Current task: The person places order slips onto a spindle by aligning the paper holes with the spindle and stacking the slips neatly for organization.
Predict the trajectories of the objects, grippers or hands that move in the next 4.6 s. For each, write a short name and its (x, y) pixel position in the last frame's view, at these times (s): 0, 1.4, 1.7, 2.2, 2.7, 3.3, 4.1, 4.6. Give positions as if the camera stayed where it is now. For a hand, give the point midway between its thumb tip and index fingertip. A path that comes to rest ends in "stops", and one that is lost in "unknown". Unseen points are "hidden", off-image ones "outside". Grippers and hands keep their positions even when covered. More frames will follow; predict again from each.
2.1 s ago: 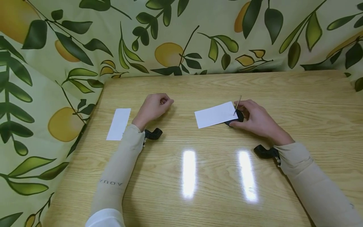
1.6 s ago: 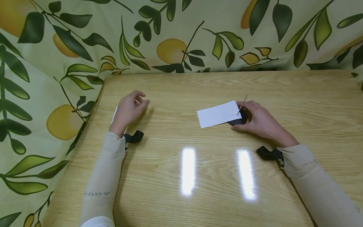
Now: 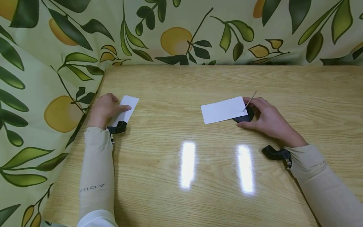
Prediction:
white paper order slip: (125, 112) (128, 109) (129, 107) (135, 103) (142, 100) (149, 97) (174, 94) (187, 92)
left hand: (123, 104) (127, 107) (127, 103) (129, 96) (134, 94) (139, 92) (155, 88) (167, 87)

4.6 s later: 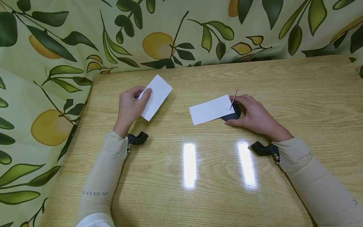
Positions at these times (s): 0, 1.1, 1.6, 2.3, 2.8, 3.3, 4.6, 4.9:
white paper order slip: (154, 97) (185, 85) (198, 82) (205, 87) (209, 90) (213, 83) (212, 88) (212, 89)
left hand: (151, 91) (181, 78) (193, 77) (200, 81) (204, 84) (199, 83) (194, 87) (195, 88)
right hand: (231, 110) (231, 110) (231, 110) (241, 92) (238, 89) (245, 86) (244, 91) (244, 92)

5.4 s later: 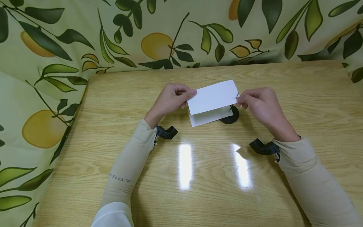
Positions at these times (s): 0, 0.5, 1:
white paper order slip: (213, 97) (211, 104) (210, 108)
left hand: (196, 95) (196, 103) (196, 106)
right hand: (242, 99) (237, 107) (236, 112)

